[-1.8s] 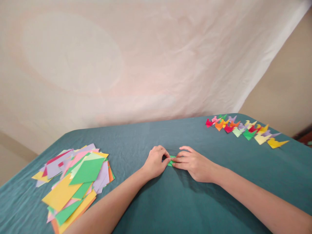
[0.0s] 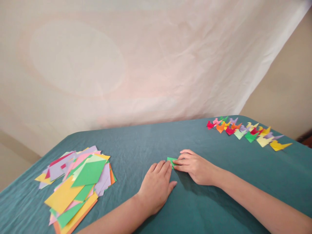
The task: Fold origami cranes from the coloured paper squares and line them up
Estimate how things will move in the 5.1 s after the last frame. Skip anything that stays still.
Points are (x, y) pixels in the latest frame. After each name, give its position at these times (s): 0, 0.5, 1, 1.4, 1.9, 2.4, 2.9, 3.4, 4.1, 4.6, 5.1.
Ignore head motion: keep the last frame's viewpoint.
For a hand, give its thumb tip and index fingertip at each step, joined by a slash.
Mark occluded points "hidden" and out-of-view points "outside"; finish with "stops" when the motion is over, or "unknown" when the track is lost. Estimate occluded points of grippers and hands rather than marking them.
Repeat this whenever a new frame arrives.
left hand: (177, 183)/(175, 166) (177, 183)/(175, 166) (178, 184)/(174, 166) (178, 185)/(176, 168) (172, 174)/(176, 169) (173, 166)/(173, 167) (171, 166)/(174, 167) (171, 165)/(172, 166) stops
right hand: (183, 170)/(172, 169) (182, 171)/(172, 169) (184, 168)/(173, 169) (185, 169)/(172, 169) (184, 169)/(173, 169) (188, 167)/(174, 169) (176, 163)/(174, 165) (176, 165)/(174, 166) stops

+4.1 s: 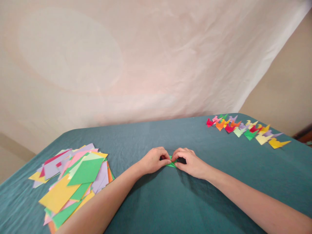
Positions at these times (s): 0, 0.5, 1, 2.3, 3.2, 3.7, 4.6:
left hand: (170, 162)/(170, 163) (170, 162)/(170, 163) (169, 161)/(170, 163) (169, 160)/(169, 162) (169, 160)/(169, 161) (169, 160)/(169, 159) (167, 171)/(172, 164)
right hand: (177, 164)/(173, 163) (177, 164)/(173, 162) (177, 164)/(172, 164) (182, 169)/(171, 168) stops

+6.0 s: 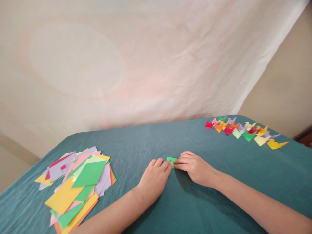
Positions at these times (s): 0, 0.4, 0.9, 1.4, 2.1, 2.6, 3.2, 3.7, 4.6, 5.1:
left hand: (168, 173)/(173, 166) (167, 174)/(173, 166) (164, 171)/(172, 164) (161, 167)/(165, 161) (163, 169)/(171, 161) (165, 167)/(171, 160) (164, 167)/(172, 160) (166, 167)/(171, 160) (166, 166)/(174, 159) (162, 164)/(171, 158)

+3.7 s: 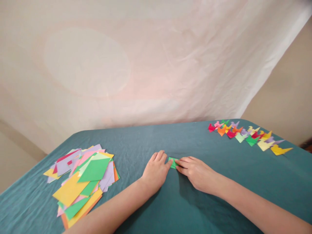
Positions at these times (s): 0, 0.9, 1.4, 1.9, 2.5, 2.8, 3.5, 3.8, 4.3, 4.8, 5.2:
green folded origami paper: (174, 162) (173, 162) (173, 163) (173, 163) (175, 160) (176, 152) (178, 156) (179, 157) (179, 160) (179, 157) (180, 155)
left hand: (168, 167)/(173, 161) (168, 166)/(176, 160) (164, 164)/(173, 159) (169, 162)/(173, 158) (176, 164)/(174, 156) (178, 157)/(174, 152) (181, 157)/(178, 158) (180, 155)/(177, 159) (181, 155)/(178, 161) (182, 159)/(178, 163) (181, 158)/(176, 163)
right hand: (184, 174)/(175, 170) (185, 174)/(176, 171) (185, 174)/(177, 172) (181, 169)/(176, 171) (186, 162)/(184, 161) (185, 155)/(184, 160) (183, 158)/(184, 164) (183, 158)/(184, 165) (183, 160)/(186, 166) (183, 158)/(185, 163) (183, 157)/(185, 163)

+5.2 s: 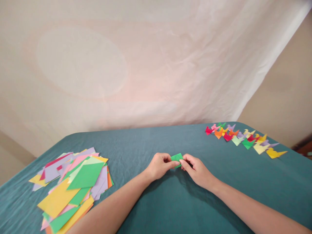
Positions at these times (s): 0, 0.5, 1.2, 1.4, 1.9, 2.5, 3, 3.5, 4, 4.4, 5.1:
left hand: (179, 163)/(173, 168) (177, 162)/(174, 168) (176, 158)/(176, 162) (179, 166)/(179, 160) (170, 162)/(172, 163) (175, 169)/(174, 169) (174, 168)/(175, 169) (175, 168)/(176, 169) (175, 167)/(175, 169) (175, 164)/(175, 166) (174, 163)/(174, 164)
right hand: (181, 161)/(182, 167) (181, 161)/(182, 166) (182, 163)/(181, 167) (182, 163)/(179, 165) (181, 165)/(180, 169) (179, 168)/(179, 170) (182, 164)/(182, 167) (179, 165)/(180, 166) stops

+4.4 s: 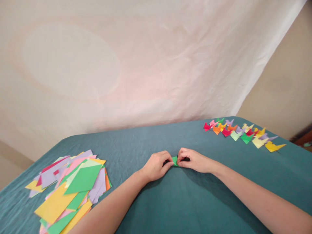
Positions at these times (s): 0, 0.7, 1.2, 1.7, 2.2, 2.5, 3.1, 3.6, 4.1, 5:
left hand: (173, 163)/(173, 165) (172, 162)/(172, 164) (173, 165)/(175, 166) (172, 168)/(176, 166) (174, 175)/(176, 164) stops
right hand: (179, 165)/(179, 167) (177, 164)/(179, 167) (178, 164)/(180, 166) (178, 163)/(180, 165) (179, 163)/(179, 163) (180, 163)/(179, 164) (192, 164)/(176, 165) (188, 170)/(177, 169) (189, 170)/(177, 170) (184, 169)/(175, 167)

